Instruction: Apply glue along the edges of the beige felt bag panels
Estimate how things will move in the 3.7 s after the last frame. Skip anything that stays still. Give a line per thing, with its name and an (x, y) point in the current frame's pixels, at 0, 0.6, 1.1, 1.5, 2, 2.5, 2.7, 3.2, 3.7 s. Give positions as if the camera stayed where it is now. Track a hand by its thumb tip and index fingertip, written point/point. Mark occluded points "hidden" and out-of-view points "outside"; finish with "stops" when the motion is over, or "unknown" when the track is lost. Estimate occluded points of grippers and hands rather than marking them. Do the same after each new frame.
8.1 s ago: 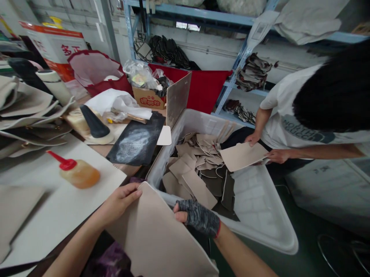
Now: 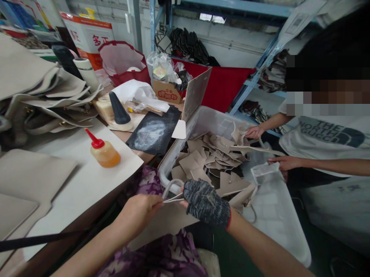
plain beige felt panel: (162, 223) (171, 227) (172, 227) (173, 226) (175, 229) (177, 230) (177, 232) (176, 234) (175, 223)
beige felt panel with handle: (172, 197) (178, 193) (183, 193) (184, 192) (186, 191) hidden hidden hidden hidden
left hand: (159, 202)/(160, 211) (164, 206)/(165, 215) (168, 204)/(169, 214) (171, 205)/(176, 209) (177, 202)/(182, 207) (185, 198)/(191, 200) (187, 197)/(192, 200) (181, 203)/(182, 213) (170, 204)/(171, 213)
right hand: (183, 199)/(183, 194) (196, 193)/(193, 193) (197, 193)/(192, 183) (196, 191)/(197, 191) (194, 192)/(191, 190) (193, 192)/(190, 194) (191, 194)/(188, 193) (195, 195)/(190, 197) (204, 195)/(201, 198)

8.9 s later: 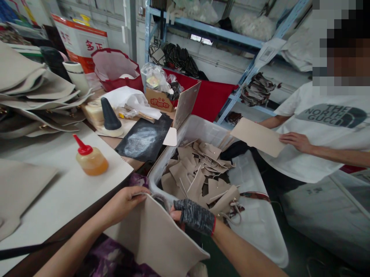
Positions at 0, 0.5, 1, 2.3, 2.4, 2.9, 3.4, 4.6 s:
plain beige felt panel: (156, 239) (158, 238) (159, 238) (154, 230) (154, 230) (154, 232) (155, 233) (158, 248)
beige felt panel with gold clasp and handle: (162, 205) (163, 204) (164, 204) (164, 212) (164, 212) (164, 213) (162, 211) (167, 222)
left hand: (147, 196)/(151, 198) (149, 195)/(152, 197) (150, 194)/(153, 197) (172, 226)/(165, 230) (171, 223)/(166, 232) (169, 224)/(164, 232) (165, 225)/(162, 232) (161, 235)/(161, 245)
right hand: (169, 218)/(170, 222) (172, 221)/(172, 223) (173, 222)/(173, 224) (164, 226)/(170, 228) (166, 224)/(170, 227) (161, 227)/(170, 229) (166, 224)/(167, 221) (172, 209)/(167, 209)

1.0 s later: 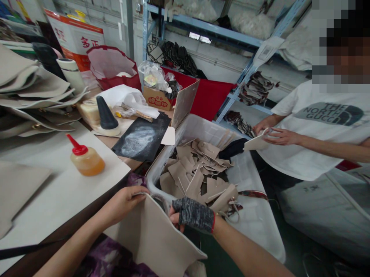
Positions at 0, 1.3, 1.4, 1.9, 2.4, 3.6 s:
plain beige felt panel: (156, 239) (151, 231) (151, 231) (152, 232) (152, 234) (155, 249)
beige felt panel with gold clasp and handle: (162, 205) (162, 213) (162, 212) (162, 214) (160, 212) (164, 223)
left hand: (147, 195)/(151, 197) (170, 226)/(163, 231) (168, 224)/(164, 232) (167, 225)/(162, 232) (162, 225)/(160, 232) (158, 236)/(158, 246)
right hand: (171, 223)/(170, 225) (162, 226)/(167, 228) (164, 225)/(168, 228) (159, 227)/(168, 229) (164, 224)/(165, 221) (170, 209)/(165, 209)

